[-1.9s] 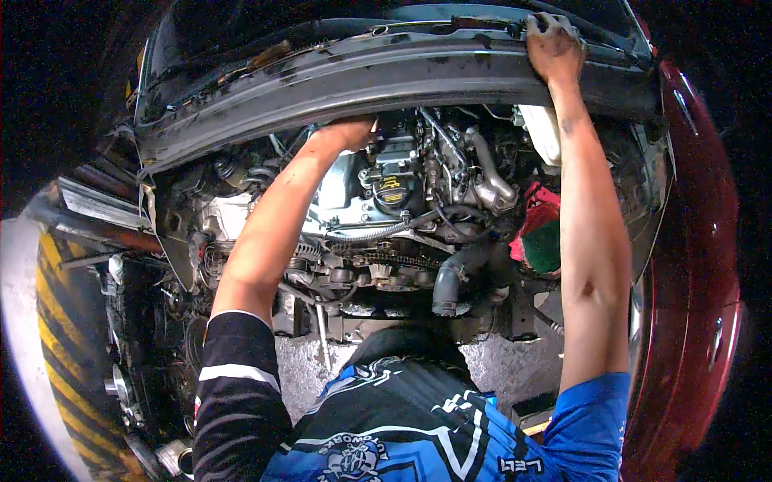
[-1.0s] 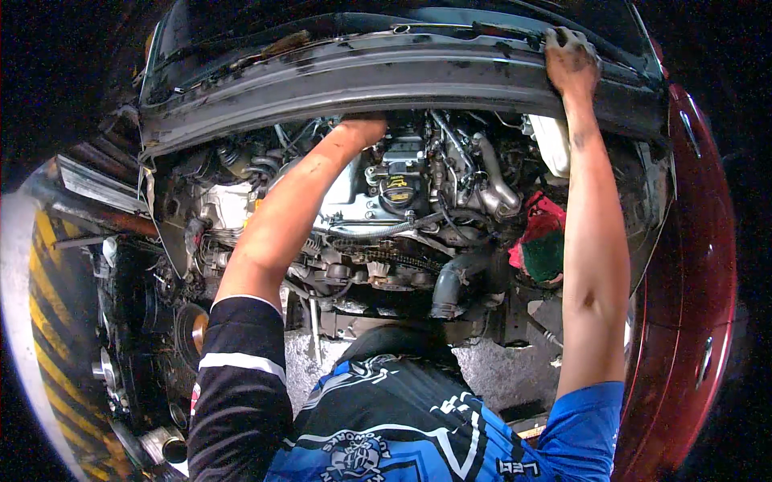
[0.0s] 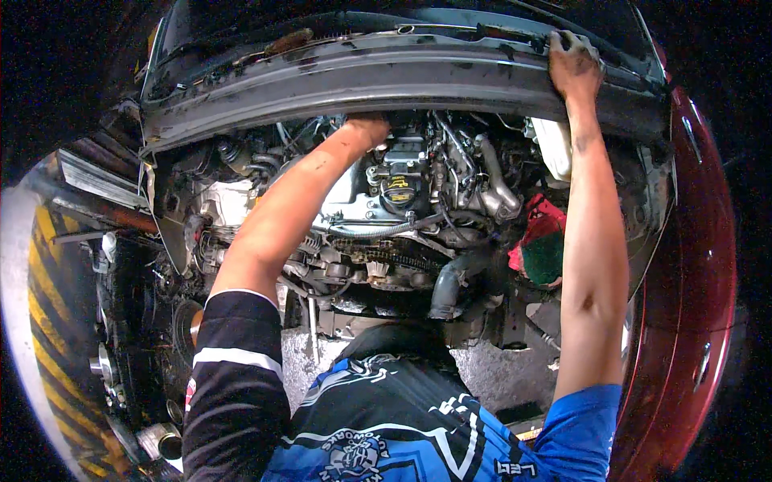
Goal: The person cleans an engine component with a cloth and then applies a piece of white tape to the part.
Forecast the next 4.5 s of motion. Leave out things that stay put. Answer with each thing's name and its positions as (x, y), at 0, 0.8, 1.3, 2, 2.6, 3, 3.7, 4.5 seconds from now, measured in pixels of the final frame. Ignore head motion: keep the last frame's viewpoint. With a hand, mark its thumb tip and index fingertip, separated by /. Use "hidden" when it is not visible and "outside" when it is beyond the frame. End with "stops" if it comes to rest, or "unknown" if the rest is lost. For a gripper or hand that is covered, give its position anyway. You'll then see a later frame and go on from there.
left hand: (388, 120)/(394, 104) (397, 130)/(396, 107) (359, 182)/(351, 162) (256, 326)/(257, 328) (292, 310)/(289, 309) (297, 315)/(296, 315) stops
right hand: (552, 31)/(563, 28) (553, 32)/(563, 29) (515, 93)/(513, 87) (379, 124)/(384, 122) (381, 127)/(383, 122) (375, 123)/(379, 123) (386, 143)/(403, 142) (388, 140)/(407, 144)

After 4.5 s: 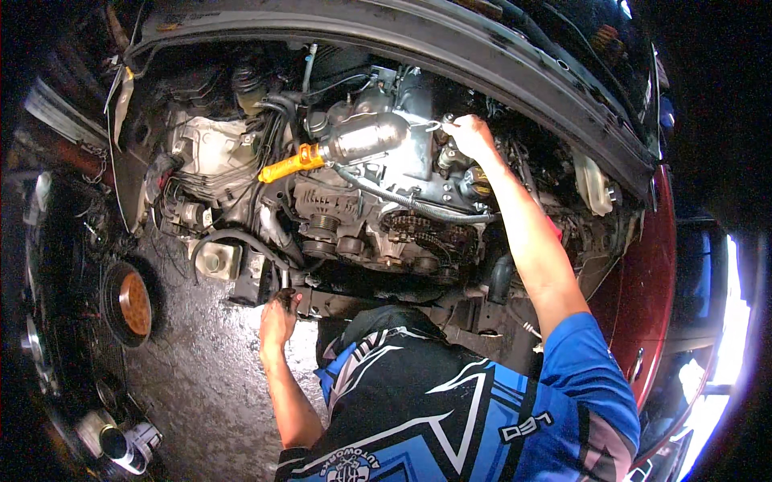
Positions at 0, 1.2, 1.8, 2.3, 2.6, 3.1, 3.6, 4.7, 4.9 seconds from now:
small metal clamp with bolt: hidden hidden hidden hidden hidden hidden hidden (451, 141) (471, 128)
right hand: (444, 125)/(456, 135) (442, 125)/(454, 135) (444, 124)/(452, 135) (444, 123)/(454, 137) (445, 122)/(453, 136) (441, 127)/(451, 143) (439, 127)/(442, 140) (444, 124)/(442, 133) (474, 116)/(471, 123)

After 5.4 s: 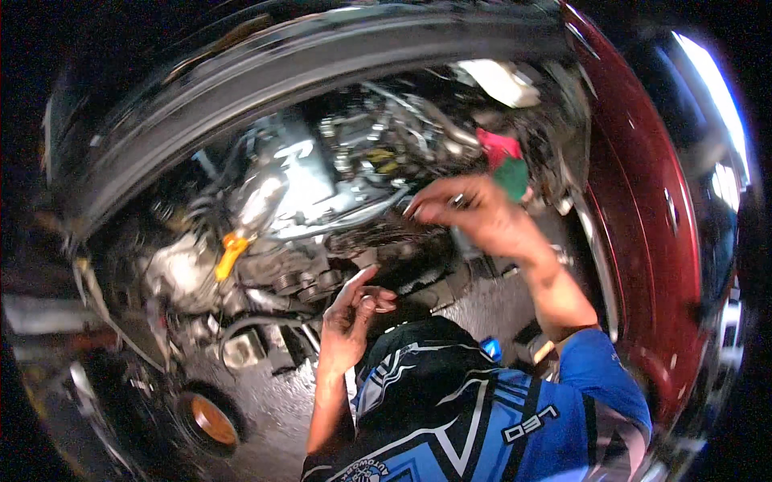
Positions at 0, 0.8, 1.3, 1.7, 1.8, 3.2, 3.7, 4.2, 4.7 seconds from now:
green cloth with pale pink edging: (511, 178) (511, 178) (505, 168) (504, 191) (507, 227) (517, 258) (512, 275) (468, 304) (517, 183)
small metal clamp with bolt: (456, 202) (545, 255) (565, 248) (539, 221) (524, 201) (511, 228) outside outside hidden
left hand: (375, 297)/(376, 270) (523, 228)/(509, 221) (494, 179)/(485, 172) (503, 215)/(495, 210) (501, 253)/(491, 249) (505, 277)/(493, 278) (498, 300)/(487, 298) (465, 331)/(456, 330) (536, 236)/(527, 198)
right hand: (424, 217)/(416, 210) (551, 263)/(542, 242) (566, 257)/(561, 244) (538, 227)/(537, 217) (523, 207)/(522, 201) (502, 202)/(493, 200) (500, 0)/outside outside (523, 190)/(512, 182)

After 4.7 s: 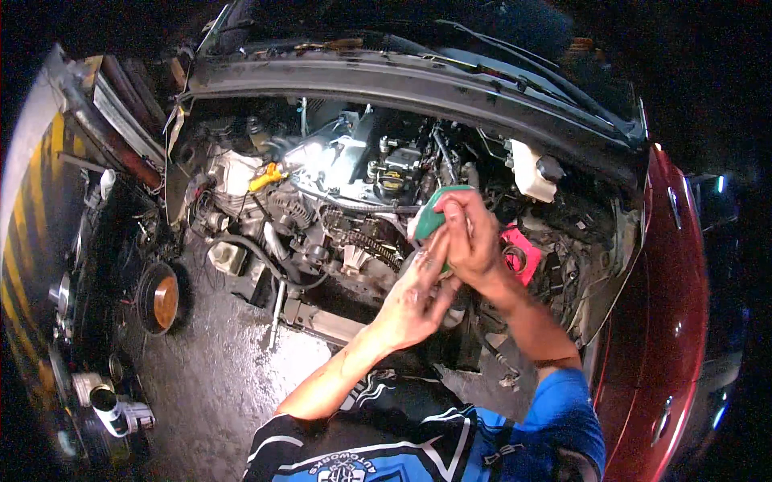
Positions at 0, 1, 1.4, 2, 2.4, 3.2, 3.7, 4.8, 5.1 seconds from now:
green cloth with pale pink edging: (437, 212) (511, 64) stops
left hand: (445, 282)/(445, 234) (249, 131)/(251, 119) (304, 38)/(287, 20) (295, 44)/(283, 26) stops
right hand: (439, 220)/(433, 209) (370, 131)/(377, 130) (395, 142)/(411, 143) (396, 151)/(404, 152) (398, 153)/(407, 155) (391, 142)/(403, 150) (390, 143)/(402, 149) (396, 111)/(404, 112) (403, 102)/(403, 105)

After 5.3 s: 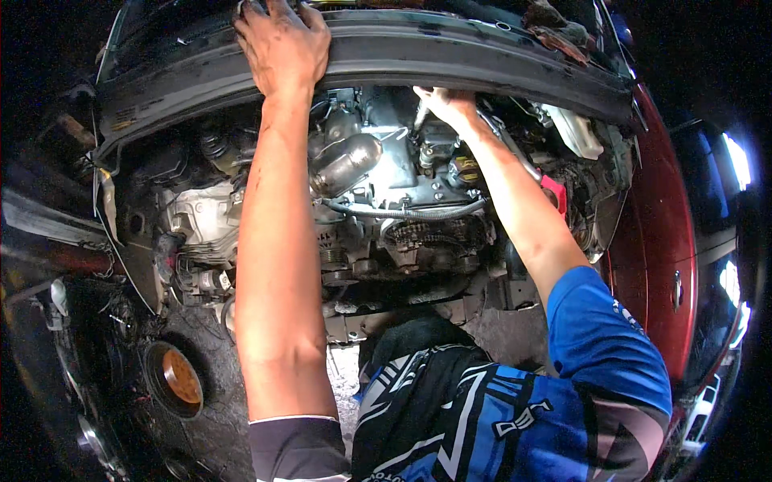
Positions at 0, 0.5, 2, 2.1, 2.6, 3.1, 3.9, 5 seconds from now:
metal fuel injector: (422, 112) (439, 110) (614, 282) (611, 291) (572, 315) (515, 343) (504, 374) (534, 429)
red and gray rag: hidden hidden (191, 312) (191, 312) (191, 312) (162, 253) (240, 307) (558, 435)
left hand: (304, 4)/outside (305, 4)/outside (617, 107)/(610, 83) (622, 145)/(618, 122) (357, 326)/(346, 318) (165, 263)/(162, 268) (221, 319)/(217, 299) (547, 397)/(552, 403)
right hand: (443, 63)/(428, 66) (440, 89)/(458, 88) (632, 302)/(623, 291) (637, 313)/(628, 304) (609, 316)/(600, 312) (547, 342)/(539, 352) (534, 382)/(529, 394) (536, 434)/(519, 442)

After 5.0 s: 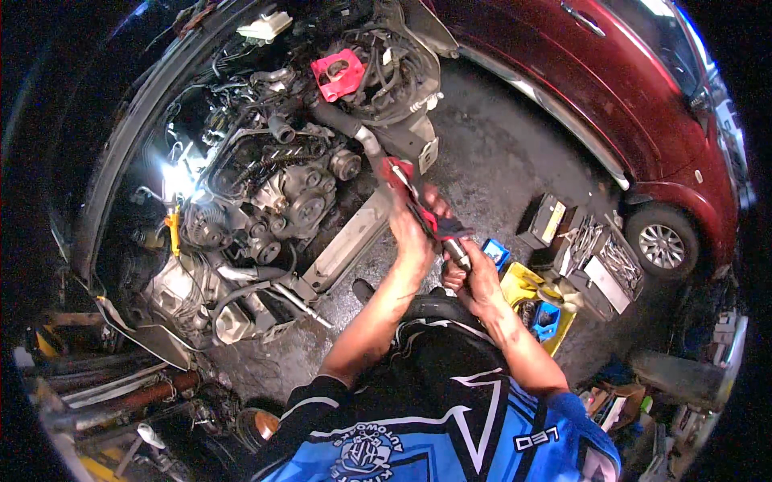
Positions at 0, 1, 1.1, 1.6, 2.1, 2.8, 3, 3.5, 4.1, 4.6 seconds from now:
metal fuel injector: (439, 229) (440, 243) (439, 243) (404, 237) (323, 237) (235, 261) (224, 270) (221, 294) (200, 330) (212, 223)
red and gray rag: (419, 205) (432, 229) (424, 222) (317, 291) (163, 335) (186, 324) (192, 321) stops
roll of white tape: (337, 70) (337, 70) (337, 70) (337, 70) (337, 70) (337, 70) (337, 70) (337, 70) (336, 70) (341, 96)
left hand: (386, 183)/(420, 186) (419, 203)/(409, 219) (412, 205)/(394, 209) (291, 294)/(297, 287) (182, 336)/(178, 344) (243, 262)/(258, 255) (231, 270)/(243, 266) (228, 296)/(237, 293) (211, 330)/(223, 332) (229, 233)/(235, 242)
right hand: (466, 237)/(451, 259) (442, 254)/(447, 243) (440, 250)/(443, 246) (425, 234)/(423, 253) (338, 230)/(347, 251) (247, 263)/(257, 267) (258, 264)/(271, 257) (353, 85)/(353, 82) (342, 73)/(341, 68) (354, 104)/(353, 104)

